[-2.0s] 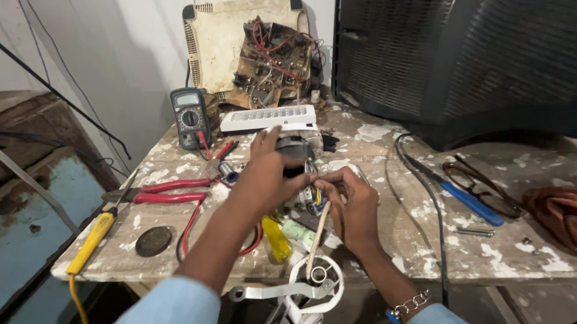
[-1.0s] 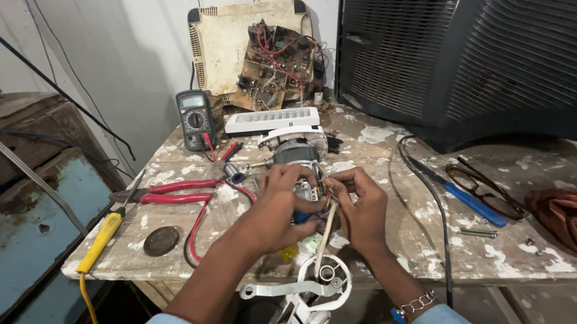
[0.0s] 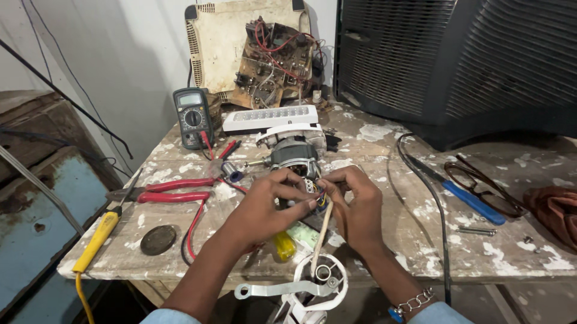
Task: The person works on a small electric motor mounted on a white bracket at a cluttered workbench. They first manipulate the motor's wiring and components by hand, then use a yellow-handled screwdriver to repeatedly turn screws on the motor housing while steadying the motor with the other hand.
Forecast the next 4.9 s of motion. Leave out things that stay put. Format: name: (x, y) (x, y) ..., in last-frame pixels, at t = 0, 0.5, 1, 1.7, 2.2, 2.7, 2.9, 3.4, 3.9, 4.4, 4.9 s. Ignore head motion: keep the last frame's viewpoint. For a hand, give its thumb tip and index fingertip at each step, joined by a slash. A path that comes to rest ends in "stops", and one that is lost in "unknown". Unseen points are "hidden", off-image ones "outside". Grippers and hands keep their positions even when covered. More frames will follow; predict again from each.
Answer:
left hand: (314, 209)/(313, 200) (299, 171)/(297, 158) (302, 170)/(306, 142) (305, 167)/(308, 146) (312, 172)/(306, 148) (309, 172)/(303, 149) (310, 169)/(303, 147) (313, 166)/(301, 149) (314, 166)/(298, 148) stops
right hand: (322, 182)/(327, 179) (321, 180)/(327, 180) (321, 180)/(327, 181) (323, 182)/(324, 179) (322, 184)/(321, 179) (325, 185)/(321, 175) (327, 181)/(321, 172) (329, 188)/(320, 177) (326, 183)/(322, 173) (342, 181)/(340, 171) (322, 182)/(315, 175)

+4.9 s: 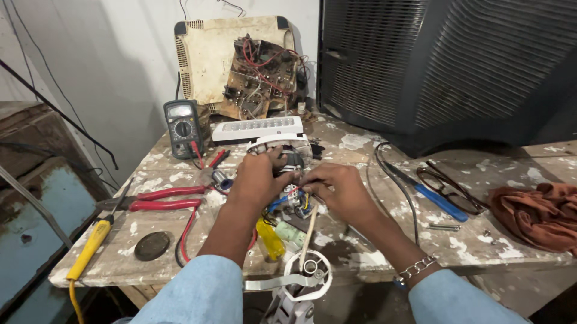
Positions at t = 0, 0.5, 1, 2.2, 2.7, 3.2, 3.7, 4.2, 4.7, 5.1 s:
small electric motor with wiring: (290, 162) (285, 161) (287, 161) (283, 160) (285, 161) (274, 167) (259, 172) stops
yellow-handled screwdriver: (270, 238) (270, 238) (270, 238) (270, 238) (270, 238) (270, 238) (270, 238) (280, 246) (236, 201) (235, 152)
left hand: (297, 176)/(281, 156) (298, 179)/(283, 151) (296, 183)/(282, 153) (299, 185)/(285, 154) (298, 184)/(287, 157) (266, 184)/(266, 166) (236, 232)/(236, 221) (252, 247)/(245, 232) (240, 228)/(236, 213) (253, 144)/(266, 154)
right hand: (308, 189)/(302, 182) (311, 187)/(303, 181) (305, 188)/(301, 180) (308, 186)/(308, 175) (305, 181)/(307, 173) (315, 175)/(313, 163) (266, 198)/(271, 193) (270, 204)/(274, 198) (232, 178)/(252, 175) (260, 156)/(260, 152)

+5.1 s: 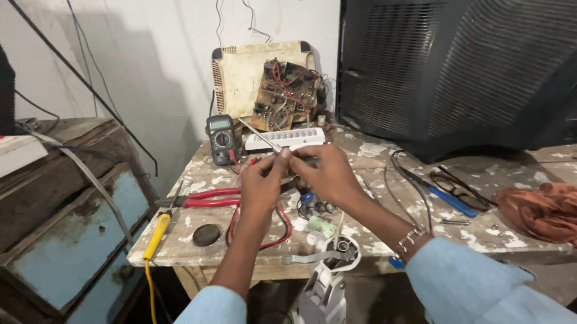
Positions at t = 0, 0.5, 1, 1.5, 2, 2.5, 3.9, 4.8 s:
small electric motor with wiring: (302, 178) (321, 167) (316, 169) stops
yellow-handled screwdriver: (285, 155) (363, 168) (380, 224) (377, 232) (370, 233) (362, 230) (374, 224) (366, 225)
left hand: (285, 152)/(294, 161) (325, 162)/(316, 148) (335, 194)/(308, 156) (335, 198)/(307, 156) stops
right hand: (291, 162)/(289, 159) (355, 177)/(352, 151) (376, 236)/(374, 209) (370, 243)/(369, 215) (364, 245)/(364, 215) (359, 247)/(356, 213) (364, 239)/(367, 206) (356, 236)/(371, 220)

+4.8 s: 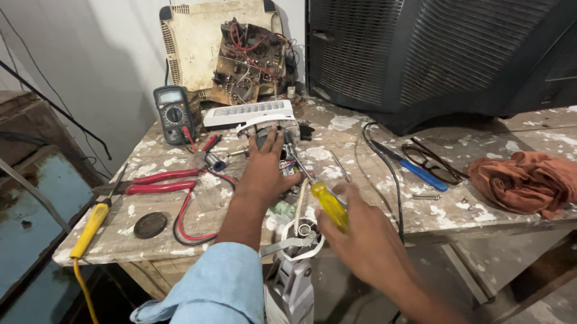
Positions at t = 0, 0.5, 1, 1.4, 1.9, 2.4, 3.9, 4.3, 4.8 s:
yellow-handled screwdriver: (330, 206) (320, 197) (329, 209) (321, 197) (327, 209) (322, 200) stops
left hand: (305, 177)/(279, 133) (302, 177)/(280, 132) (303, 177)/(281, 132) (302, 177)/(280, 132) (302, 177)/(278, 132) (304, 176)/(281, 132) (300, 170)/(298, 158) (301, 171)/(278, 141) (299, 171)/(295, 156)
right hand: (324, 216)/(341, 198) (322, 222)/(334, 196) (319, 222)/(342, 186) (320, 220)/(335, 201) (321, 229)/(340, 195) (322, 219)/(338, 207) (327, 228)/(331, 188) (330, 218)/(345, 214) (324, 227)/(334, 188)

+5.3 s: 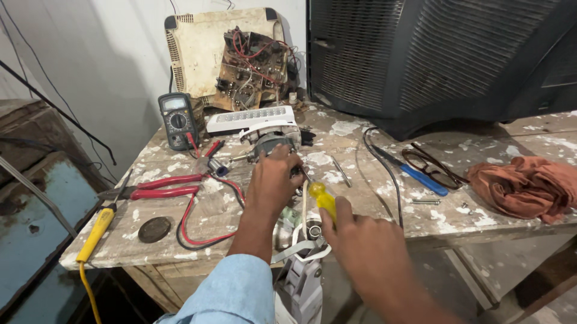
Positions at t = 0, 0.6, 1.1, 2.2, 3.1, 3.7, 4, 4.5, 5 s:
yellow-handled screwdriver: (324, 202) (321, 200) (322, 208) (323, 215) (329, 219) (328, 211) (322, 209) (325, 204) (324, 201)
left hand: (304, 176)/(300, 162) (303, 175)/(300, 164) (302, 176)/(297, 162) (306, 184)/(297, 159) (305, 185)/(296, 155) (306, 177)/(301, 153) (305, 178)/(304, 160) (305, 179)/(304, 159) (305, 175)/(290, 140)
right hand: (323, 219)/(345, 214) (331, 231)/(334, 196) (322, 234)/(330, 194) (321, 232)/(335, 205) (326, 241)/(346, 229) (320, 223)/(339, 204) (314, 223)/(334, 205) (349, 234)/(323, 192) (341, 231)/(322, 188)

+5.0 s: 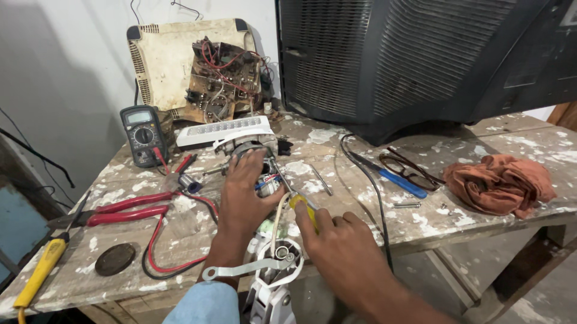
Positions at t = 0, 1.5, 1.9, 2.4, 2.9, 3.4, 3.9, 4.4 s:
yellow-handled screwdriver: (305, 212) (297, 197) (311, 206) (318, 205) (322, 204) (326, 198) (338, 197) (325, 209)
left hand: (284, 186)/(266, 151) (280, 184)/(262, 162) (277, 183)/(261, 161) (281, 182)/(265, 162) stops
right hand: (324, 242)/(302, 198) (326, 232)/(312, 194) (311, 198)/(303, 204) (321, 216)/(321, 198) (321, 193)/(316, 196) (332, 214)/(321, 193) (328, 211)/(326, 196) (344, 237)/(325, 200)

